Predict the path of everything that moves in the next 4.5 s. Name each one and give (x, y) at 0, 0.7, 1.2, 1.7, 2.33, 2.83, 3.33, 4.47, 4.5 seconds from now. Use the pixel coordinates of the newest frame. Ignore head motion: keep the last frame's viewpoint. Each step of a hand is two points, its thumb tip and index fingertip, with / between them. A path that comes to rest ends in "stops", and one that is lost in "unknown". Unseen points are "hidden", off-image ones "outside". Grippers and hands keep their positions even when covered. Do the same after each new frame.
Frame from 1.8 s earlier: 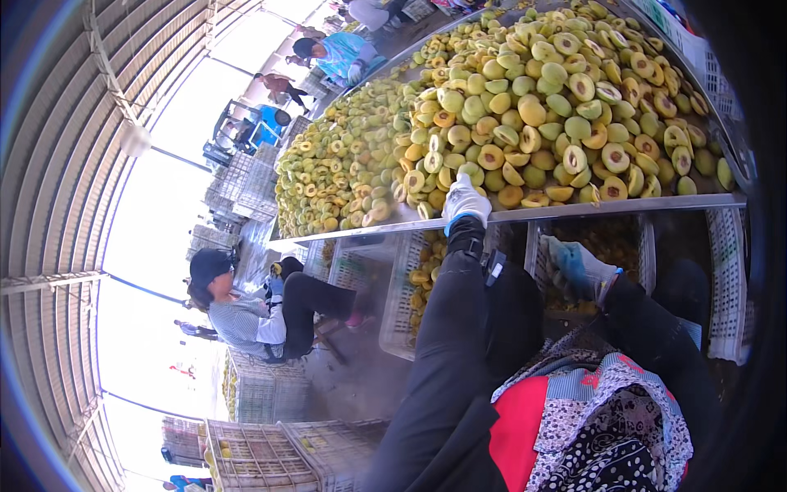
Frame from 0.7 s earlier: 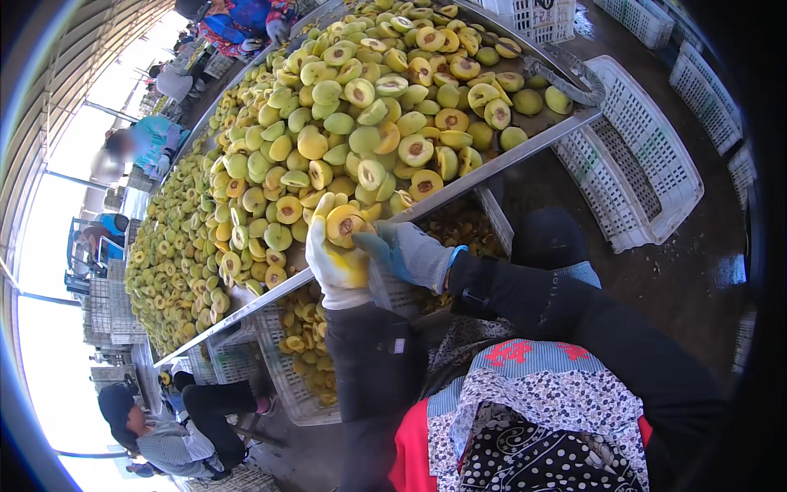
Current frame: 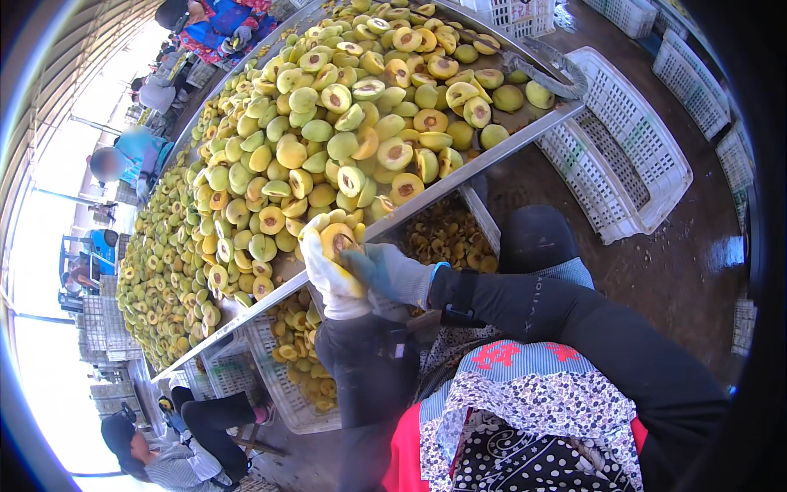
small pitting knife: (342, 250) (343, 256) (353, 258) (360, 254) (363, 262) (365, 270) hidden (350, 227) (352, 226)
yellow peach half: (338, 240) (339, 242) (344, 243) (346, 246) (362, 231) (363, 245) (353, 258) hidden hidden
left hand: (319, 237)/(322, 217) (307, 232)/(324, 216) (316, 230)/(330, 219) (321, 228)/(340, 222) (344, 218)/(355, 213) (341, 221)/(370, 226) (276, 266)/(296, 259) (305, 227)/(303, 205) (306, 226)/(306, 204)
right hand: (341, 252)/(345, 273) (349, 270)/(355, 257) (353, 269)/(372, 255) (357, 269)/(371, 247) (365, 259)/(365, 276) (366, 255)/(413, 286) (352, 284)/(390, 313) (348, 236)/(347, 241) (348, 236)/(348, 241)

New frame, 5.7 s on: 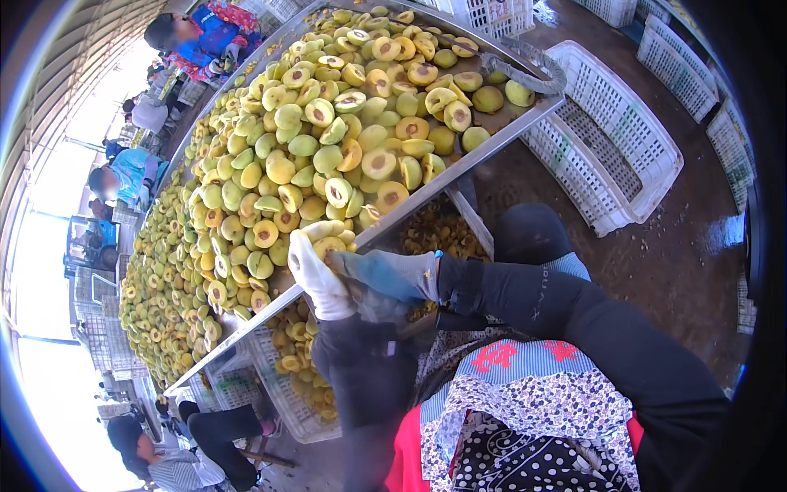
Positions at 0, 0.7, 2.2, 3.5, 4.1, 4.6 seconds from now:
small pitting knife: (334, 260) (343, 272) (337, 248) (343, 255) (340, 268) (366, 275)
yellow peach half: hidden hidden (323, 244) (336, 248) (337, 257) (270, 291)
left hand: (297, 235)/(325, 224) (311, 236)/(344, 246) (296, 235)/(318, 220) (295, 243)/(329, 227) (299, 238)/(338, 229) (241, 276)/(255, 266)
right hand: (337, 258)/(348, 288) (346, 267)/(369, 309) (340, 254)/(348, 282) (343, 266)/(340, 274) (350, 281)/(345, 287) (364, 262)/(382, 300)

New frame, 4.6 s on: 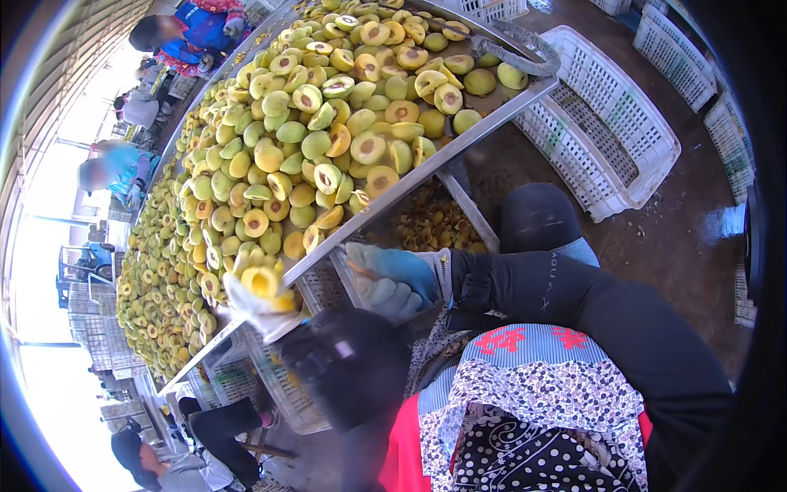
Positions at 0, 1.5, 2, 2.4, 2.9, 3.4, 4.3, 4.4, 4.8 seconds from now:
small pitting knife: (354, 263) (331, 234) (332, 232) (335, 238) (340, 247) (345, 257) (351, 268) (353, 268) (359, 267)
yellow peach half: hidden (322, 226) (319, 230) (340, 230) (335, 240) (335, 238) (341, 247) (348, 250) (347, 246)
left hand: (229, 269)/(244, 258) (296, 211)/(315, 190) (302, 215)/(304, 199) (302, 214)/(333, 204) (305, 215)/(340, 223) (301, 218)/(339, 215) (306, 223)/(346, 224) (322, 222)/(359, 235) (302, 228)/(350, 228)
right hand: (352, 250)/(372, 288) (325, 251)/(329, 251) (329, 242)/(343, 250) (346, 251)/(355, 262) (337, 255)/(358, 289) (348, 243)/(386, 280) (346, 248)/(382, 289) (344, 264)/(385, 300) (343, 265)/(379, 306)

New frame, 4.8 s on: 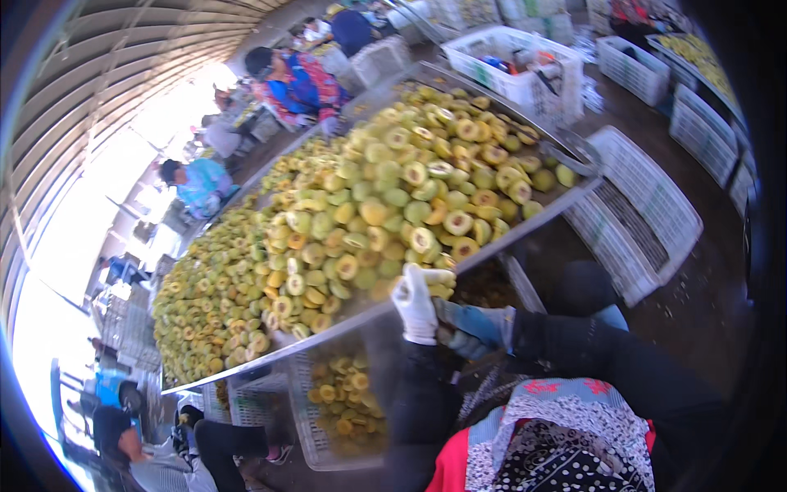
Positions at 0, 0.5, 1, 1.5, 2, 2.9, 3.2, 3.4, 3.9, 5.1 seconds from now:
small pitting knife: (444, 307) (447, 310) (427, 283) (423, 269) (427, 276) (429, 294) (443, 299) (438, 291) (420, 280) (421, 290)
yellow peach half: (439, 288) (335, 310) hidden hidden hidden hidden hidden hidden hidden hidden
yellow peach half: hidden hidden hidden (410, 265) (423, 270) (429, 281) (354, 292) (298, 303) hidden hidden
greenish peach half: hidden hidden hidden hidden hidden hidden (389, 274) (389, 274) (393, 265) (441, 270)
left hand: (408, 265)/(443, 276) (314, 294)/(314, 293) (371, 267)/(355, 267) (427, 263)/(410, 246) (406, 254)/(426, 250) (410, 251)/(437, 271) (328, 281)/(344, 274) (308, 296)/(292, 303) (389, 266)/(372, 258) (415, 261)/(425, 257)
right hand: (438, 298)/(456, 338) (443, 298)/(449, 330) (431, 286)/(436, 318) (427, 274)/(426, 289) (428, 281)/(430, 298) (432, 287)/(433, 323) (444, 285)/(461, 318) (441, 286)/(453, 322) (429, 287)/(423, 300) (423, 292)/(419, 315)

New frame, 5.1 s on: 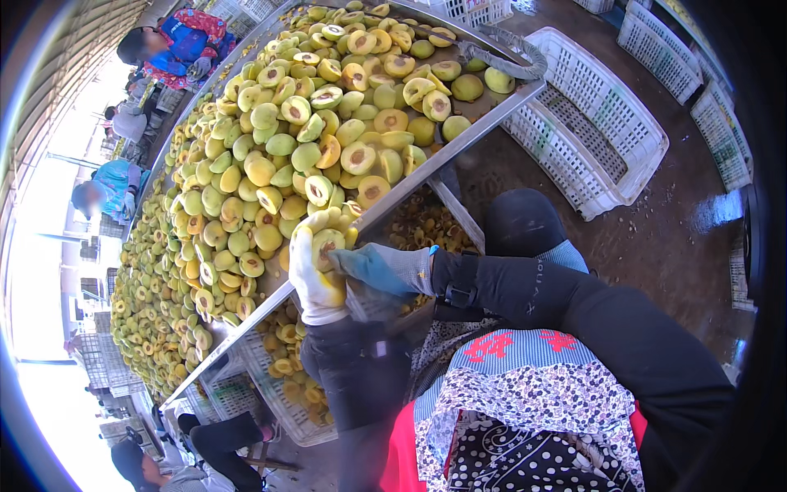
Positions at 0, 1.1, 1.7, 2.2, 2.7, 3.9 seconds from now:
small pitting knife: (330, 255) (346, 258) (335, 247) (326, 242) (332, 242) (350, 281)
greenish peach half: (327, 248) (242, 311) hidden hidden hidden hidden
yellow peach half: hidden (270, 233) (266, 241) (310, 239) (319, 238) (267, 278)
left hand: (304, 231)/(319, 219) (211, 297)/(217, 293) (279, 239)/(251, 228) (276, 230)/(314, 214) (281, 231)/(323, 214) (231, 277)/(240, 270)
right hand: (330, 260)/(337, 281) (354, 260)/(378, 291) (338, 255)/(352, 282) (328, 249)/(330, 261) (331, 246)/(335, 269) (351, 256)/(387, 294)

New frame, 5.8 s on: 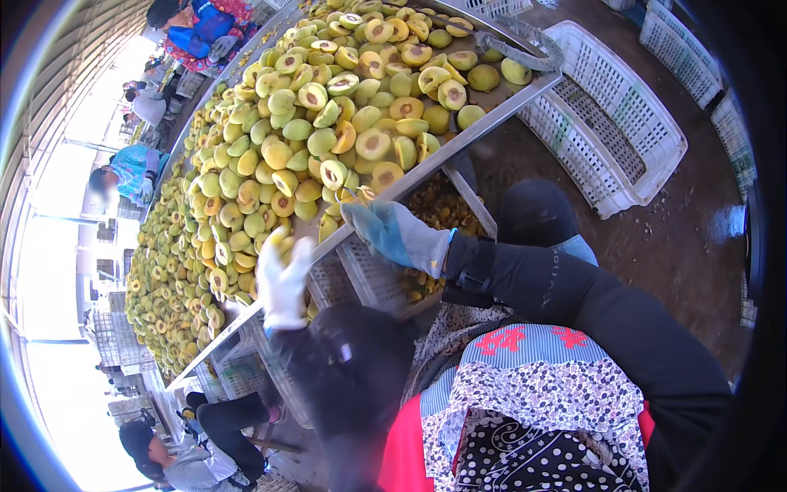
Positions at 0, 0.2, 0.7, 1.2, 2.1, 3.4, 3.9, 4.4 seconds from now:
small pitting knife: (343, 203) (340, 210) (338, 232) (341, 240) (352, 242) (343, 251) (352, 253) (371, 259)
yellow peach half: hidden (295, 222) (321, 227) (332, 233) (218, 318) hidden hidden hidden
yellow peach half: hidden hidden hidden hidden (321, 228) (333, 245) (331, 236) (256, 336)
left hand: (303, 243)/(285, 233) (305, 219)/(300, 210) (285, 219)/(319, 196) (301, 221)/(323, 205) (224, 297)/(225, 300) (299, 226)/(317, 220) (302, 211)/(333, 216) (237, 331)/(244, 332)
right hand: (345, 213)/(353, 237) (343, 219)/(355, 245) (335, 241)/(349, 245) (339, 251)/(341, 257) (359, 234)/(373, 276) (342, 257)/(348, 263) (351, 239)/(370, 275) (357, 239)/(379, 279)

